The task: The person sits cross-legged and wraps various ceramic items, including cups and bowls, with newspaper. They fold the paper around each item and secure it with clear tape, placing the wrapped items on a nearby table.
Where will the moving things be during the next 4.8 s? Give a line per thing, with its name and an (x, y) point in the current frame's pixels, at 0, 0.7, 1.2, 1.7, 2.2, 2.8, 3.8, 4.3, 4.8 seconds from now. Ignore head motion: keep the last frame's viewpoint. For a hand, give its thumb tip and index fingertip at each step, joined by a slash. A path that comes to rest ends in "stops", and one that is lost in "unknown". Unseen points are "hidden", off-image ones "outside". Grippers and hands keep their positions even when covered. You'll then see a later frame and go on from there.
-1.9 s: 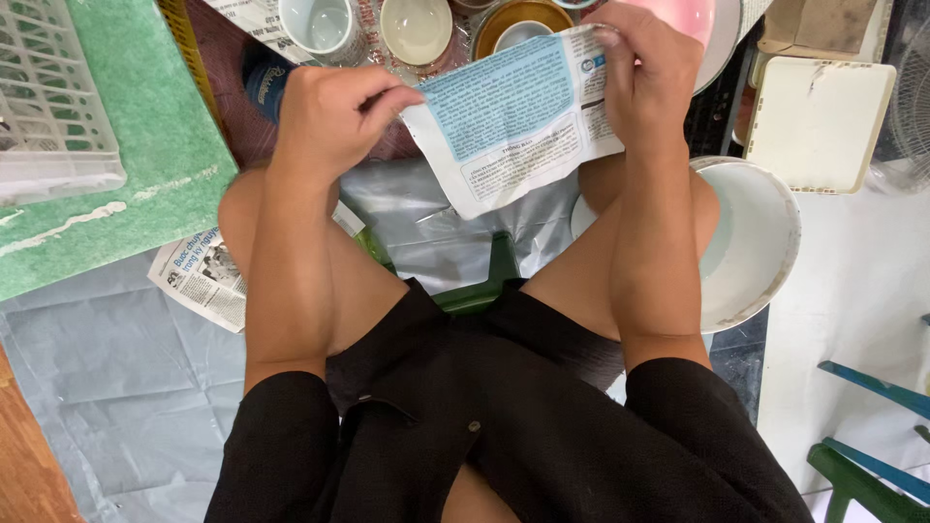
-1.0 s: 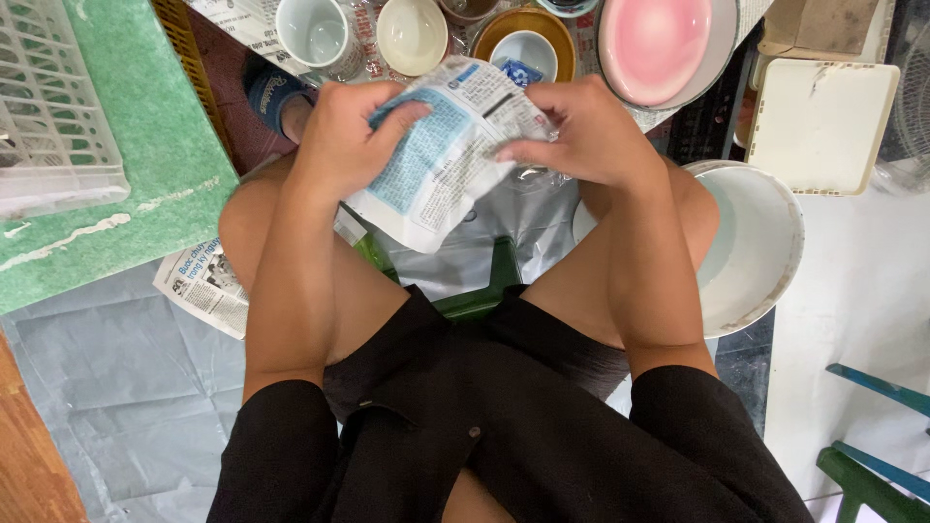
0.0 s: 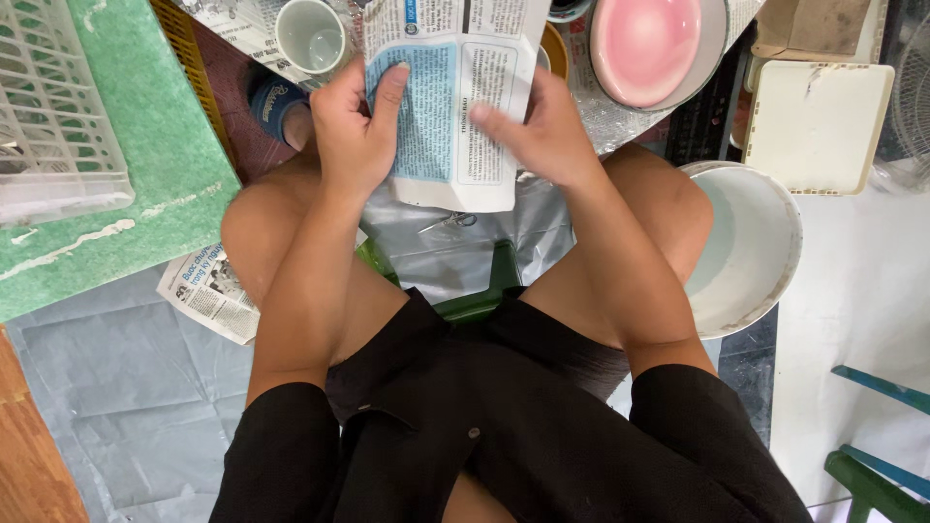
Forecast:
newspaper sheet with blue text box: (450, 102) (454, 93) (454, 93) (455, 114) (458, 131) (473, 128) (481, 137) (477, 156) (515, 128)
left hand: (400, 68)/(394, 75) (421, 99)/(418, 69) (418, 99)/(416, 72) (383, 108)/(407, 101) (438, 122)/(436, 82) (431, 112)/(426, 104) (457, 119)/(447, 108) (465, 127)/(457, 114) (454, 126)/(453, 119)
right hand: (478, 110)/(481, 76) (499, 88)/(495, 51) (500, 84)/(495, 61) (544, 57)/(524, 49) (477, 108)/(486, 49) (513, 64)/(513, 58) (517, 67)/(511, 70) (491, 91)/(494, 83) (550, 48)/(546, 46)

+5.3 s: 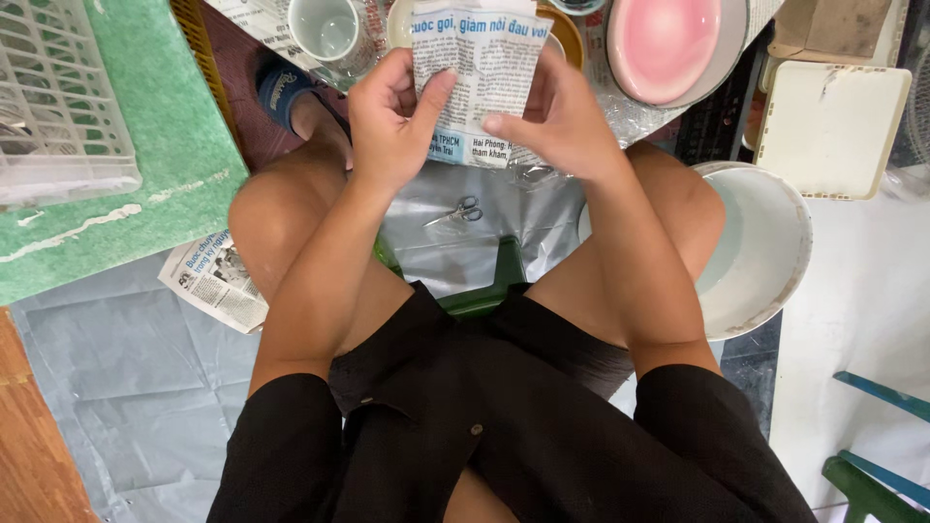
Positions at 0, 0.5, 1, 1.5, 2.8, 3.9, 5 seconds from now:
newspaper sheet with blue text box: (474, 80) (481, 87) (486, 100) (485, 115) (493, 122) (459, 107) (309, 121)
left hand: (451, 76)/(451, 62) (466, 106)/(469, 86) (451, 106)/(457, 75) (420, 102)/(451, 104) (451, 104)/(459, 87) (427, 106)/(459, 92) (289, 129)/(277, 109)
right hand: (489, 118)/(499, 49) (496, 98)/(492, 76) (503, 103)/(497, 76) (536, 96)/(514, 102) (512, 75)/(512, 64) (471, 103)/(467, 75) (420, 154)/(412, 145)

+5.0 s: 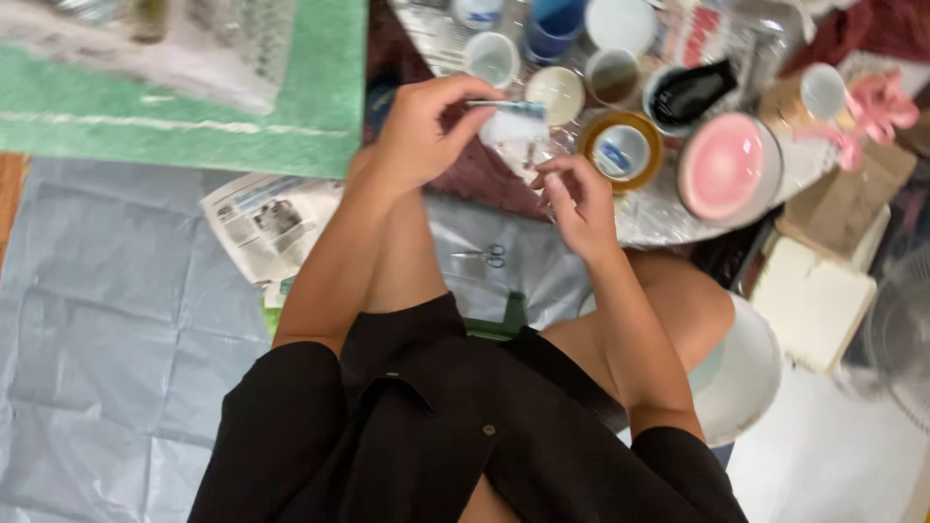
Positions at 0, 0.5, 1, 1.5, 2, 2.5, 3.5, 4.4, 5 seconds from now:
newspaper sheet with red headline and olive photo: hidden hidden hidden hidden outside outside (603, 147) (564, 113) (591, 130)
right hand: (546, 174)/(541, 167) (398, 263)/(386, 248) (400, 280)/(390, 264) (526, 189)/(519, 180) outside outside (638, 175)/(640, 170) (609, 159)/(616, 156) (625, 144)/(643, 128)

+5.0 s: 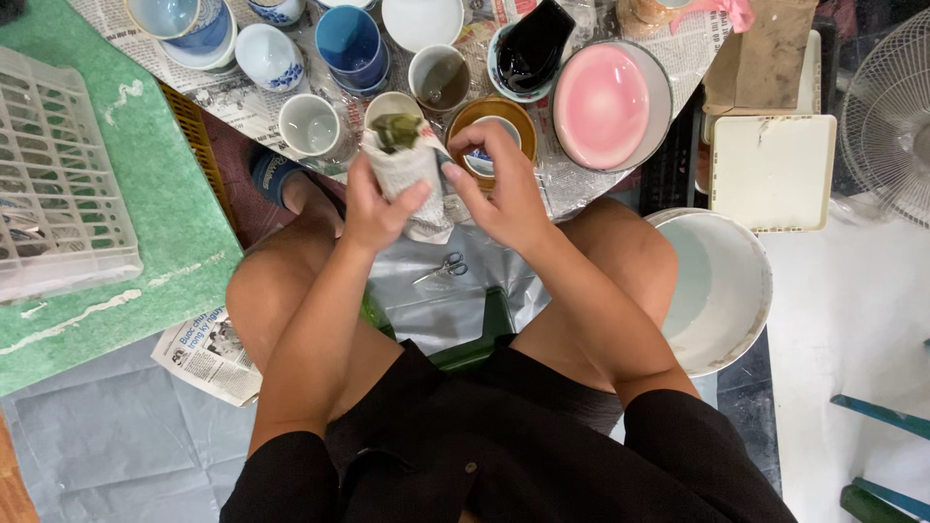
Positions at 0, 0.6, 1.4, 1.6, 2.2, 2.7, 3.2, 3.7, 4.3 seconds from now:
newspaper sheet with red headline and olive photo: (407, 171) (425, 170) (430, 178) (430, 176) (426, 194) (424, 209) (432, 218) (438, 210) (444, 163)
left hand: (421, 185)/(411, 137) (435, 200)/(420, 134) (432, 210)/(428, 142) (436, 206)/(425, 138) (433, 219)/(433, 153) (427, 245)/(438, 177) (425, 262)/(445, 195) (415, 255)/(440, 193) (454, 202)/(431, 140)
right hand: (449, 168)/(458, 144) (472, 173)/(463, 149) (473, 166)/(477, 162) (472, 159)/(477, 157) (464, 198)/(456, 172) (447, 267)/(437, 226) (450, 271)/(448, 209) (456, 242)/(472, 201) (490, 145)/(492, 114)

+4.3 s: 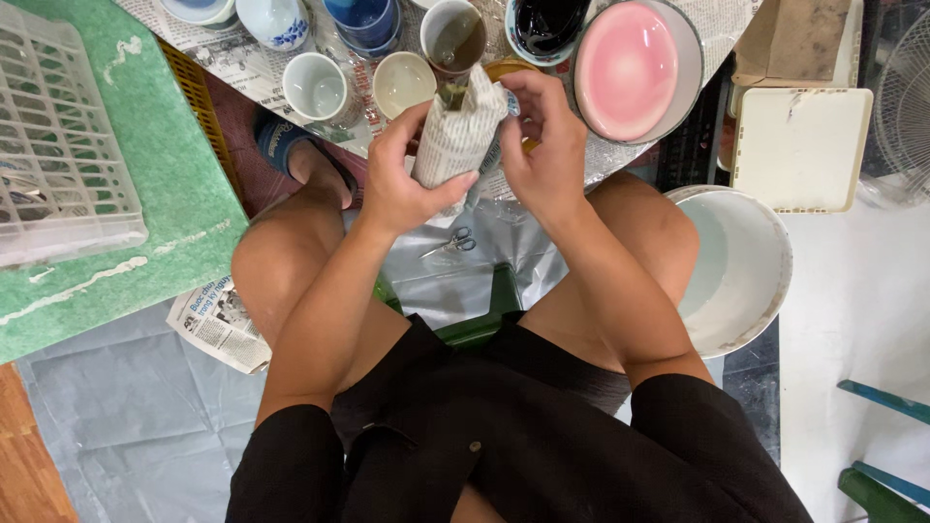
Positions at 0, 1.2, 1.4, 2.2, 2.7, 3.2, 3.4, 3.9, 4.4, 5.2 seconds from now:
newspaper sheet with red headline and olive photo: (459, 134) (421, 128) (423, 126) (452, 137) (424, 125) (428, 125) (429, 121) (456, 124) (458, 157) (538, 196)
left hand: (468, 176)/(445, 108) (375, 110)/(411, 89) (443, 165)/(394, 95) (449, 156)/(464, 107) (436, 137)/(462, 111) (448, 144)/(470, 118) (436, 135)/(465, 111) (453, 154)/(432, 90) (439, 189)/(450, 130) (432, 152)/(471, 149)
right hand: (509, 115)/(513, 80) (485, 145)/(491, 84) (515, 149)/(498, 90) (475, 159)/(500, 149) (455, 172)/(490, 147) (451, 164)/(443, 141) (455, 155)/(451, 136) (526, 128)/(505, 111) (504, 140)/(505, 129) (613, 116)/(607, 121)

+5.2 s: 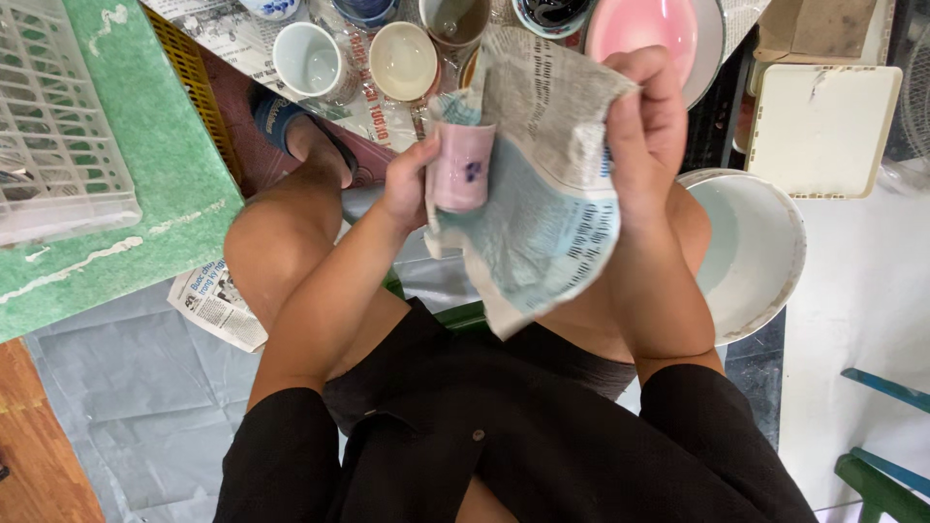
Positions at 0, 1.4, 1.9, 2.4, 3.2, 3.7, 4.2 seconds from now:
newspaper sheet with red headline and olive photo: (541, 182) (630, 235) (628, 206) (576, 227) (263, 374) (238, 417) (328, 314)
left hand: (432, 135)/(472, 132) outside unknown
right hand: (620, 95)/(613, 101) (731, 179)/(711, 180) (699, 151)/(692, 146) (683, 132)/(683, 122) (419, 458)/(321, 368) (335, 443)/(308, 433) (397, 307)/(387, 274)

